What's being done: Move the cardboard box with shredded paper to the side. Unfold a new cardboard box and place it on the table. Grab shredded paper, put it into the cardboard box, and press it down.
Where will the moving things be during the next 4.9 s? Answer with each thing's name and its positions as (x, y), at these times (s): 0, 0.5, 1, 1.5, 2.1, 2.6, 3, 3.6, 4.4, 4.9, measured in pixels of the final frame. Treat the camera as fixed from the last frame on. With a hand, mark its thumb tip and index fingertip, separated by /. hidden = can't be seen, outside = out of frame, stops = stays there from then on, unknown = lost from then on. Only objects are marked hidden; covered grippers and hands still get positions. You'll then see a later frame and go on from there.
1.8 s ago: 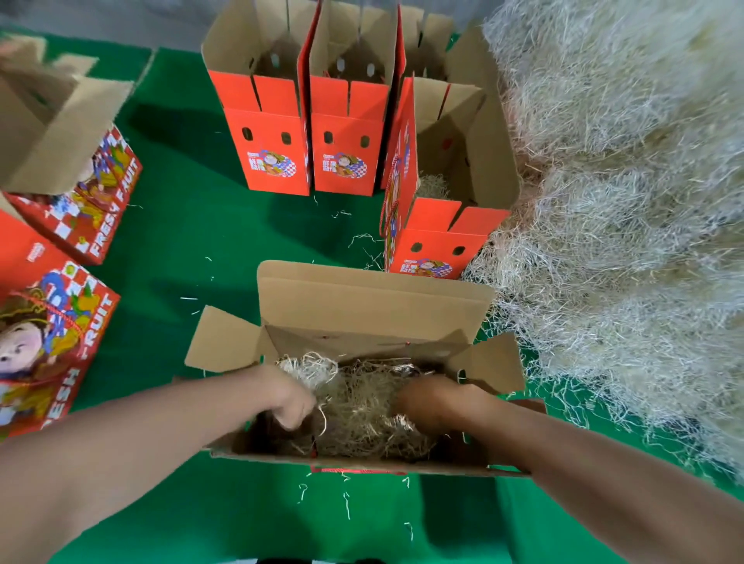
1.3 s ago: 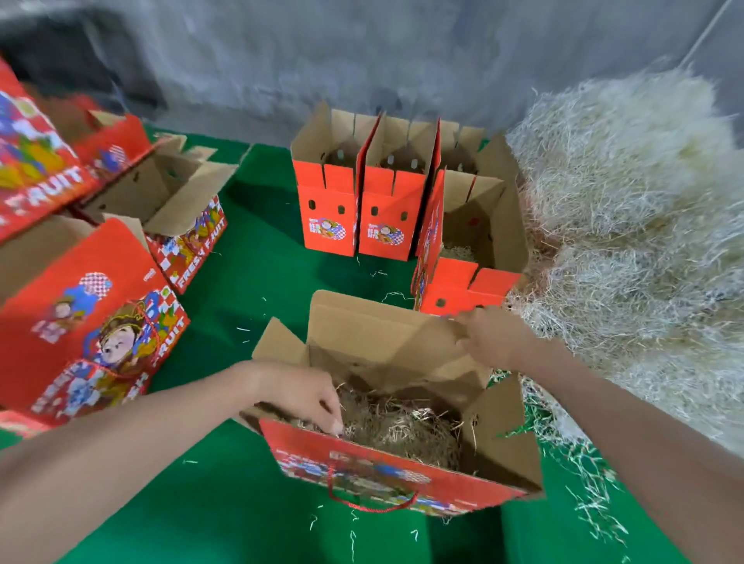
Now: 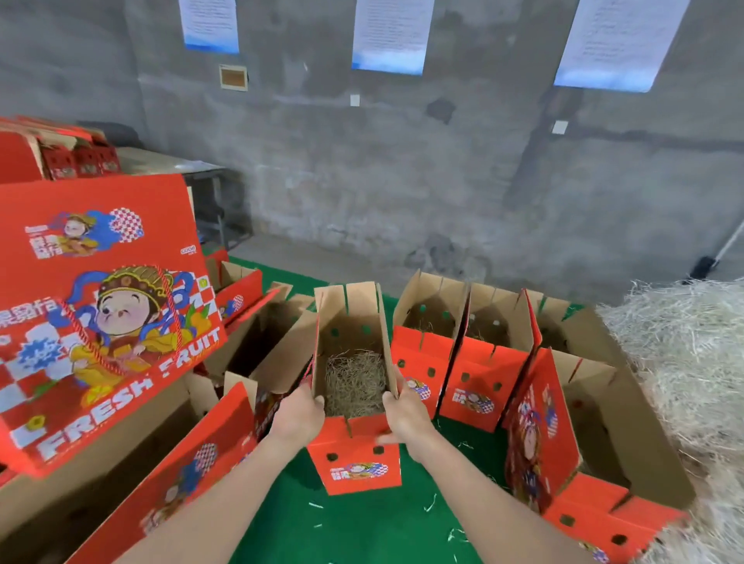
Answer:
red cardboard fruit box: (353, 398) (368, 336) (373, 341) (374, 329) (370, 339) stops
red cardboard fruit box: (99, 320) (99, 320) (99, 320) (99, 320) (78, 314) (192, 198) (416, 368) outside outside outside
clump of shredded paper: (353, 383) (365, 313) (368, 313) (368, 311) (368, 311) hidden hidden hidden hidden hidden
left hand: (315, 393)/(313, 384) (341, 310)/(339, 295) (350, 319)/(353, 310) (334, 305)/(340, 304) (51, 204)/outside (191, 157)/(193, 148) (377, 367)/(387, 371) (501, 552)/(500, 487) outside outside
right hand: (386, 392)/(396, 362) (386, 323)/(403, 311) (364, 327)/(367, 326) (341, 304)/(344, 303) (115, 255)/(134, 246) (357, 113)/(319, 184) (537, 363)/(531, 351) outside outside outside

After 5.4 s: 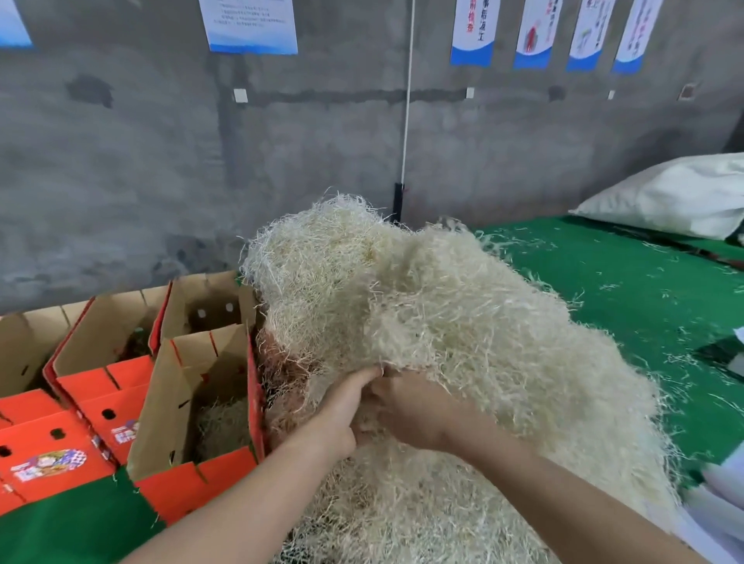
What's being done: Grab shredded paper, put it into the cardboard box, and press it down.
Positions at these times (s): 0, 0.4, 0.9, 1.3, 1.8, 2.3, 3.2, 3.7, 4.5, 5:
clump of shredded paper: (407, 337) (405, 348) (375, 287) (325, 314) (308, 327) (329, 334) (371, 362) (282, 293) outside outside
left hand: (385, 367)/(389, 382) (378, 387)/(362, 372) (447, 354)/(358, 298) (320, 376)/(324, 362) (300, 359)/(301, 352) (303, 364)/(301, 369) (355, 424)/(347, 418) (251, 311)/(251, 318) (27, 321)/(71, 306) outside
right hand: (381, 400)/(365, 397) (475, 344)/(453, 317) (385, 291)/(378, 259) (391, 286)/(375, 230) (437, 357)/(418, 276) (394, 356)/(375, 320) (419, 357)/(409, 327) (465, 387)/(454, 366) (223, 415)/(236, 426) outside

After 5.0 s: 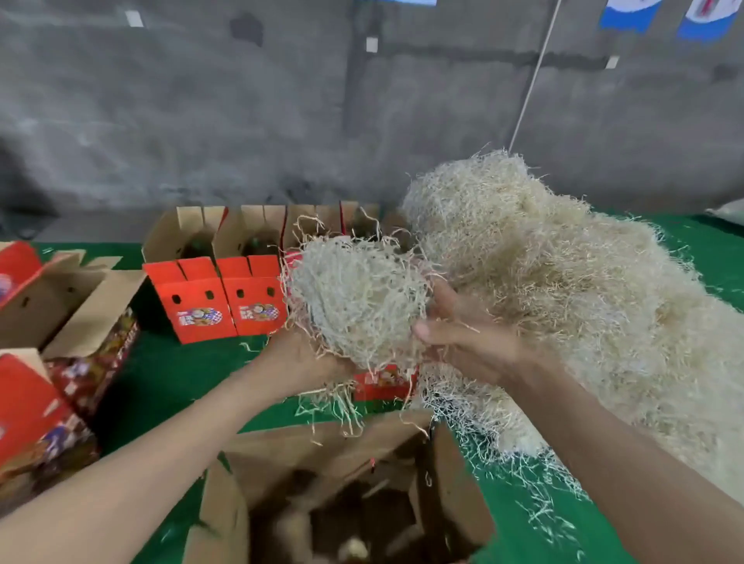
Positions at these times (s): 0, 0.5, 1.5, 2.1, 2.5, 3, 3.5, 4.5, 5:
clump of shredded paper: (356, 300) (324, 479) (336, 517) (343, 511) (344, 520) (332, 507) (335, 500) (341, 514) (339, 515)
left hand: (358, 362)/(363, 333) (255, 513)/(247, 442) (313, 505)/(287, 444) (306, 452)/(282, 447) (320, 456)/(312, 454) (325, 496)/(299, 460) (342, 497)/(338, 474) (320, 493)/(303, 463) (337, 484)/(306, 452)
right hand: (425, 341)/(407, 263) (399, 496)/(372, 445) (384, 494)/(362, 456) (388, 483)/(372, 469) (361, 483)/(385, 452) (386, 473)/(390, 441) (376, 498)/(379, 484) (374, 480)/(391, 463) (370, 496)/(387, 475)

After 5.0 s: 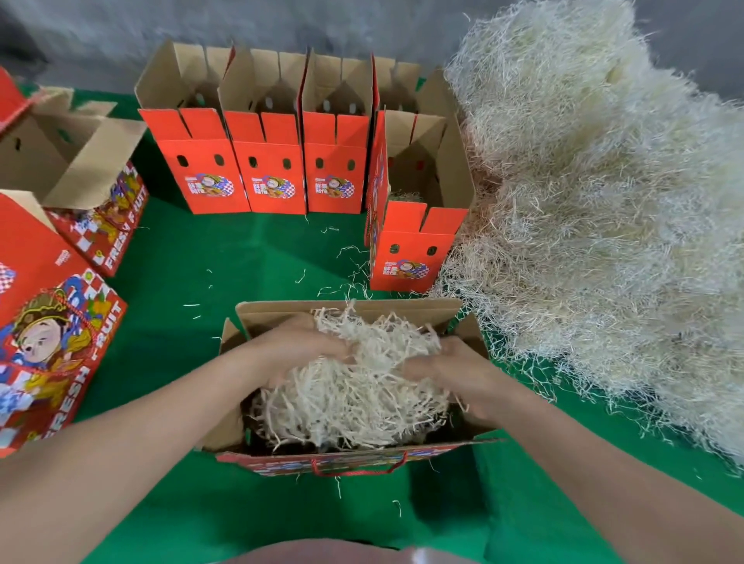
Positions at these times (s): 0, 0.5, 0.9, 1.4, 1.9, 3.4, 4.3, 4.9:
clump of shredded paper: (355, 384) (358, 384) (358, 392) (354, 376) (358, 383) (348, 407) (352, 417) (352, 418)
left hand: (354, 357)/(323, 326) (343, 351)/(310, 321) (314, 401)/(316, 371) (288, 375)/(293, 331) (324, 370)/(324, 321) unknown
right hand: (388, 371)/(405, 355) (405, 392)/(407, 336) (397, 395)/(413, 344) (404, 367)/(421, 338) (387, 383)/(401, 345) (386, 430)/(351, 412) (410, 442)/(405, 438) (405, 417)/(400, 411)

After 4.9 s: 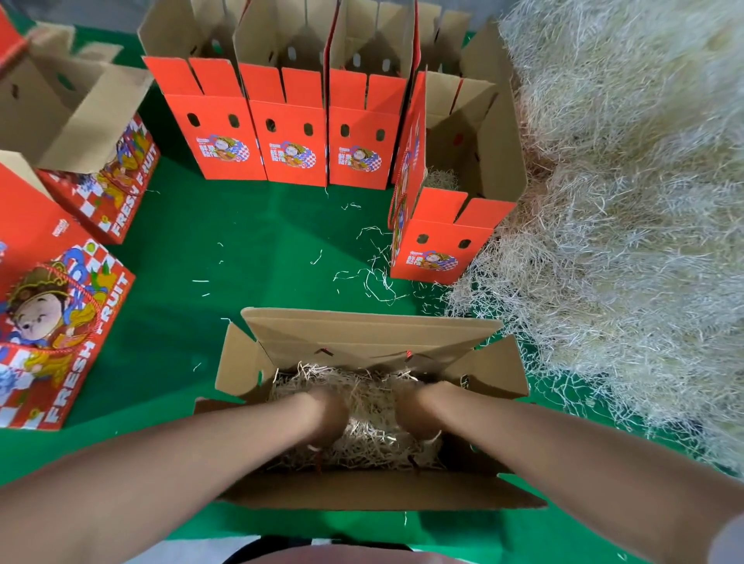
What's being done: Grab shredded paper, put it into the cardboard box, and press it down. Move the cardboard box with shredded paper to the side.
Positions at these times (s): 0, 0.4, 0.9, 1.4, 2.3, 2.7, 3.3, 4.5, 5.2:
red cardboard fruit box: (370, 412) (370, 412) (370, 412) (370, 412) (287, 382) (297, 371) (311, 351) (325, 286) (338, 247)
clump of shredded paper: (363, 421) (361, 426) (353, 430) (352, 431) (286, 394) (284, 351) (322, 334) (328, 301) (326, 243)
left hand: (323, 425)/(329, 413) (341, 421)/(373, 410) (320, 404)/(321, 409) (298, 400)/(291, 395) unknown
right hand: (419, 428)/(414, 418) (400, 410)/(388, 402) (381, 410)/(373, 404) (363, 402)/(335, 407) (317, 430)/(316, 409) (342, 354)/(341, 369) (344, 390)/(353, 390) (400, 225)/(406, 217) (401, 245)/(395, 256)

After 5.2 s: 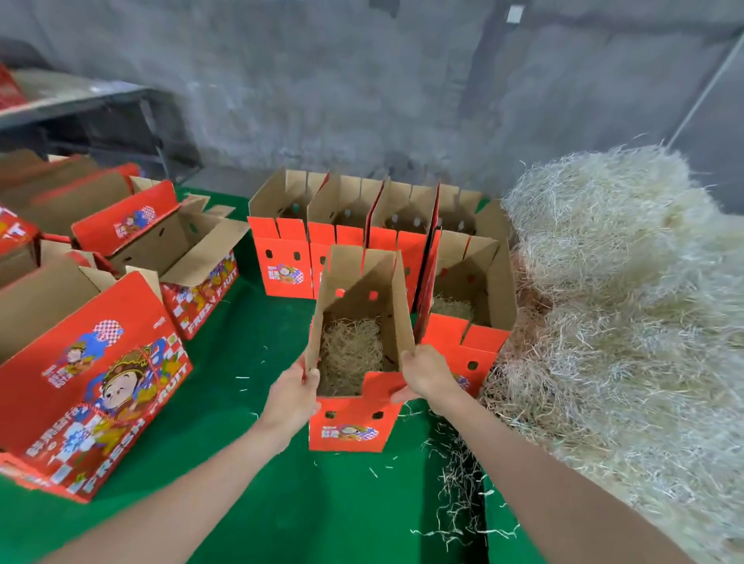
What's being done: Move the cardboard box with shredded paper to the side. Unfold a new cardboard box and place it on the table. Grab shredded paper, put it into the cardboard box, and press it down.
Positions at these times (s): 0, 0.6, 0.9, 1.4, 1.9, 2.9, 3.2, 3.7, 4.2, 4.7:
red cardboard fruit box: (358, 355) (389, 311) (393, 302) (385, 301) (387, 290) stops
red cardboard fruit box: (84, 378) (84, 378) (84, 378) (84, 378) (38, 379) (207, 416) (326, 443) (359, 454) (425, 431) (425, 431)
clump of shredded paper: (351, 352) (389, 307) (392, 299) (376, 297) (390, 297) stops
left hand: (313, 367)/(315, 346) (348, 299)/(361, 311) (358, 290)/(364, 299) (342, 272)/(344, 267) (44, 284)/(48, 283) (180, 325)/(177, 336) (320, 345)/(328, 349) (361, 370)/(355, 367) (600, 374)/(613, 366) outside/(670, 297)
right hand: (407, 357)/(402, 366) (390, 332)/(391, 311) (406, 316)/(398, 315) (370, 271)/(380, 285) (99, 284)/(110, 274) (232, 397)/(242, 384) (395, 374)/(414, 350) (464, 373)/(464, 377) (644, 380)/(697, 306) (713, 354)/(738, 332)

